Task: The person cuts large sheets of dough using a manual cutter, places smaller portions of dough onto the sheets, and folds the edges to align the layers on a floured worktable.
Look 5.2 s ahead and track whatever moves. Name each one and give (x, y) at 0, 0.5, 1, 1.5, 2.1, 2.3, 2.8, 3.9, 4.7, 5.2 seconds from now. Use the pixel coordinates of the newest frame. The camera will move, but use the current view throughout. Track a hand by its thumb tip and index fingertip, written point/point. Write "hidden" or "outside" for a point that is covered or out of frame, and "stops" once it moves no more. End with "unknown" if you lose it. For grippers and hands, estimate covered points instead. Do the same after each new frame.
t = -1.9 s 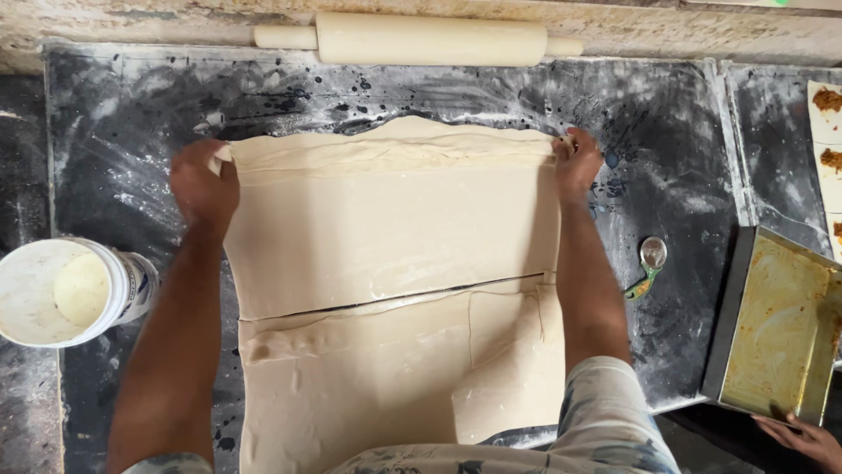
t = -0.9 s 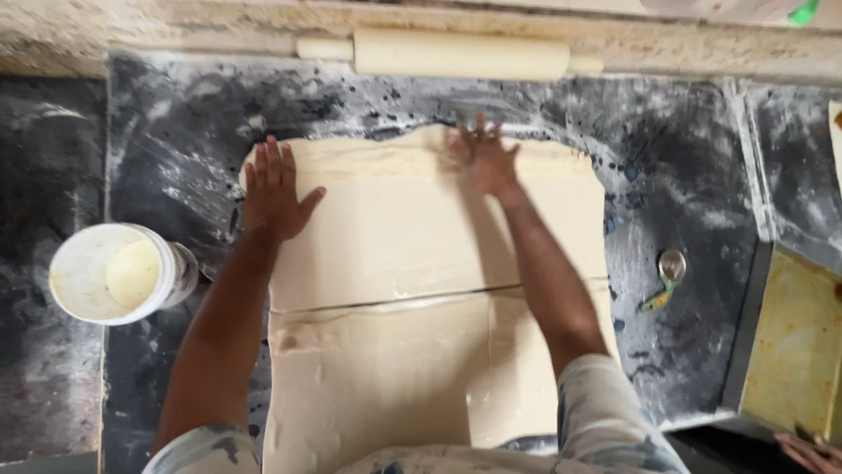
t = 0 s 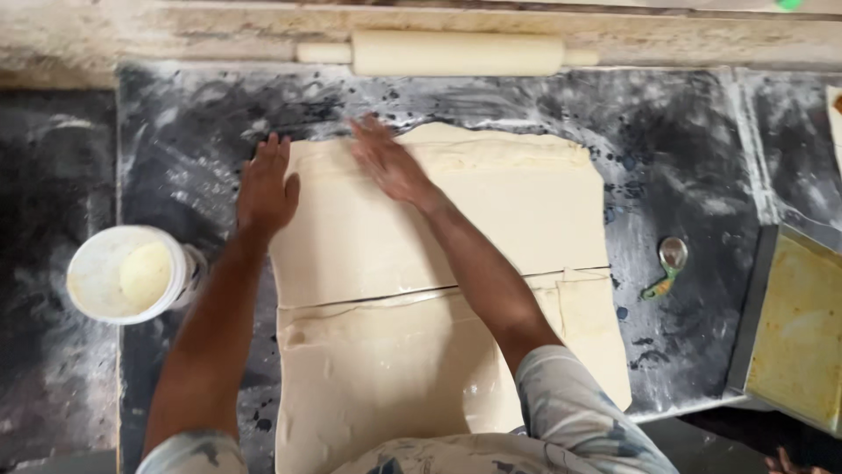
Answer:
left hand: (305, 184)/(293, 148) (349, 203)/(327, 163) (372, 270)/(351, 229) (349, 354)/(327, 309) (350, 367)/(331, 320) (353, 381)/(338, 336) (359, 411)/(342, 364) outside outside outside/(230, 468)
right hand: (349, 169)/(349, 135) (494, 163)/(511, 138) (557, 173)/(572, 151) (547, 274)/(569, 249) (395, 358)/(415, 309) (368, 390)/(386, 340) (380, 434)/(388, 382) (163, 248)/(156, 241) (344, 137)/(340, 140) (652, 125)/(645, 145)

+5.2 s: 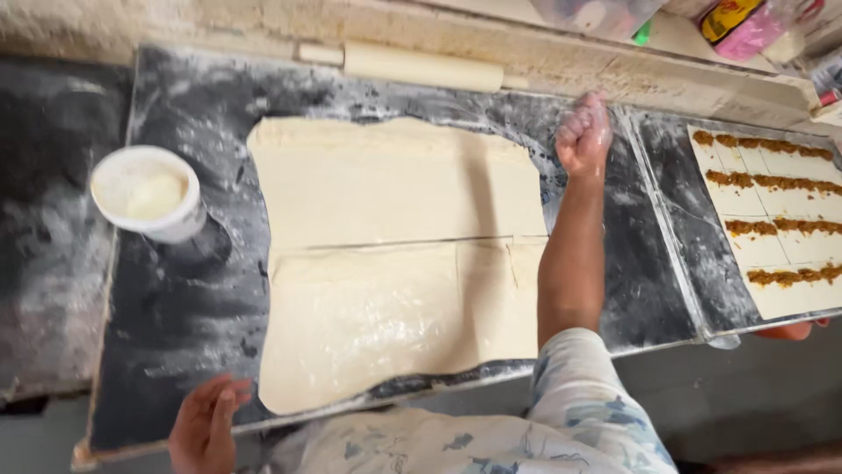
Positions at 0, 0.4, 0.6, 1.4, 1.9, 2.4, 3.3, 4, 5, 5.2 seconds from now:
left hand: (226, 386)/(223, 376) (328, 353)/(327, 334) (328, 330)/(328, 311) (344, 382)/(322, 326) (322, 370)/(299, 337) (258, 432)/(247, 409) (326, 427)/(328, 387) (396, 400)/(408, 366) (484, 401)/(493, 366) (488, 396)/(495, 359)
right hand: (569, 95)/(566, 108) (431, 253)/(423, 257) (377, 334)/(369, 319) (462, 252)/(498, 233) (304, 295)/(319, 241) (247, 371)/(257, 316) (338, 425)/(352, 378) (431, 385)/(445, 355) (539, 363)/(551, 340) (546, 355)/(552, 342)

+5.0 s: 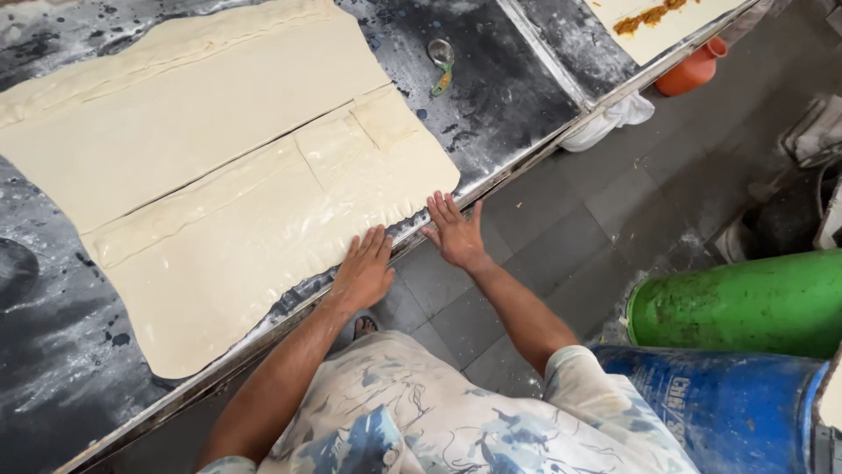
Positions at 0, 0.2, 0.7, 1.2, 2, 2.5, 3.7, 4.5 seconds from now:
left hand: (389, 272)/(385, 237) (394, 266)/(386, 231) (385, 261)/(381, 233) (239, 307)/(225, 285) outside (10, 406)/(17, 382) (189, 341)/(193, 326) (104, 387)/(112, 370)
right hand: (423, 212)/(429, 186) (434, 202)/(441, 190) (397, 227)/(418, 191) (284, 253)/(294, 223) outside outside (274, 125)/(303, 87) (161, 392)/(133, 354)

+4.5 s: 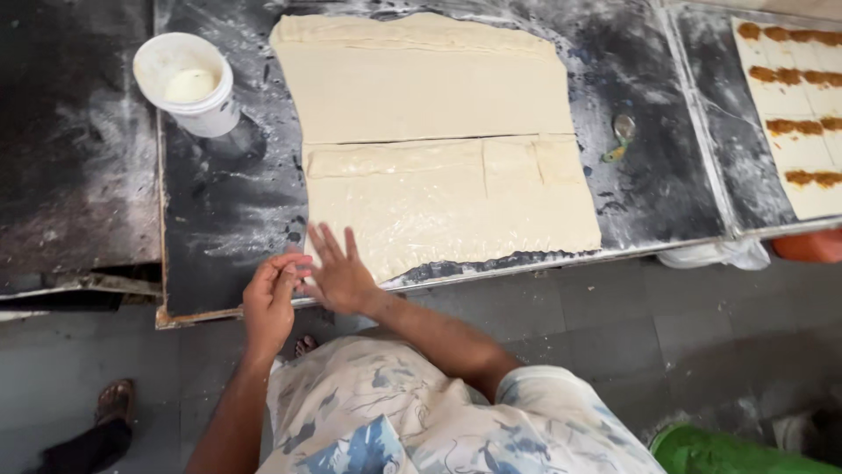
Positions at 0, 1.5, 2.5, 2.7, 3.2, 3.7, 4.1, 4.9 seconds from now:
left hand: (293, 265)/(301, 255) (402, 290)/(400, 263) (444, 288)/(437, 261) (447, 287)/(440, 256) (438, 282)/(431, 253) (435, 282)/(430, 252) (370, 283)/(366, 257) (309, 313)/(310, 281)
right hand: (303, 290)/(297, 250) (467, 262)/(475, 238) (561, 250)/(569, 241) (573, 245)/(581, 253) (577, 234)/(594, 217) (558, 252)/(589, 237) (426, 268)/(454, 231) (314, 319)/(318, 271)

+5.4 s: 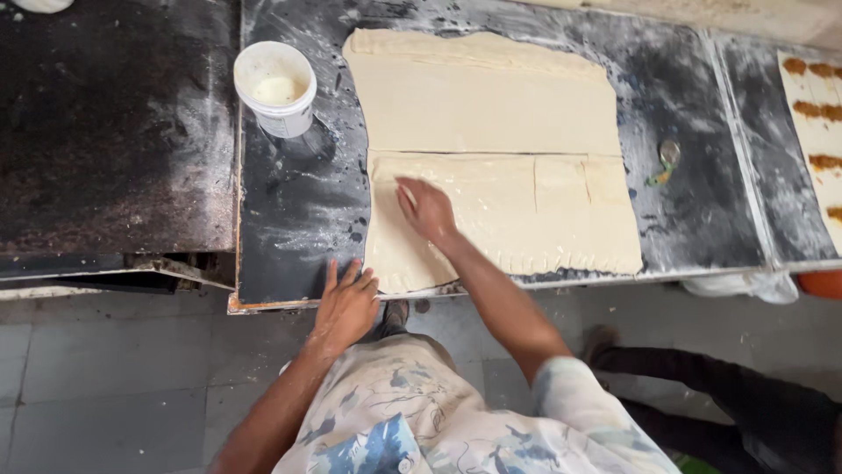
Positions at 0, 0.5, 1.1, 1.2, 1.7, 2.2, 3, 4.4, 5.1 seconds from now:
left hand: (373, 297)/(373, 280) (375, 245)/(373, 232) (382, 174)/(382, 156) (386, 174)/(381, 156) (386, 186)/(387, 163) (400, 205)/(389, 176) (425, 210)/(414, 173) (461, 210)/(447, 174) (471, 207)/(459, 174)
right hand: (399, 195)/(396, 181) (368, 161)/(366, 155) (387, 177)/(384, 167) (390, 164)/(382, 151) (402, 181)/(398, 173) (408, 191)/(407, 178) (423, 172)/(424, 166) (463, 170)/(460, 162) (492, 186)/(493, 183)

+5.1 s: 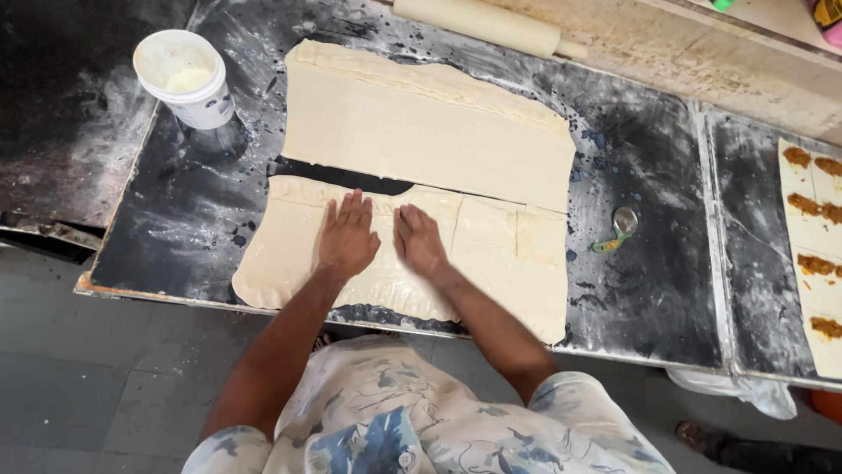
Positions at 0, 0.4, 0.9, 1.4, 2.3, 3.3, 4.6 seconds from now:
left hand: (374, 234)/(367, 197) (383, 241)/(378, 205) (393, 235)/(381, 202) (418, 248)/(411, 212) (454, 248)/(444, 212) (478, 255)/(472, 223) (505, 263)/(498, 230)
right hand: (397, 216)/(398, 213) (410, 216)/(414, 215) (422, 222)/(426, 216) (438, 220)/(446, 219) (470, 224)/(471, 219) (496, 226)/(494, 224) (518, 237)/(523, 224)

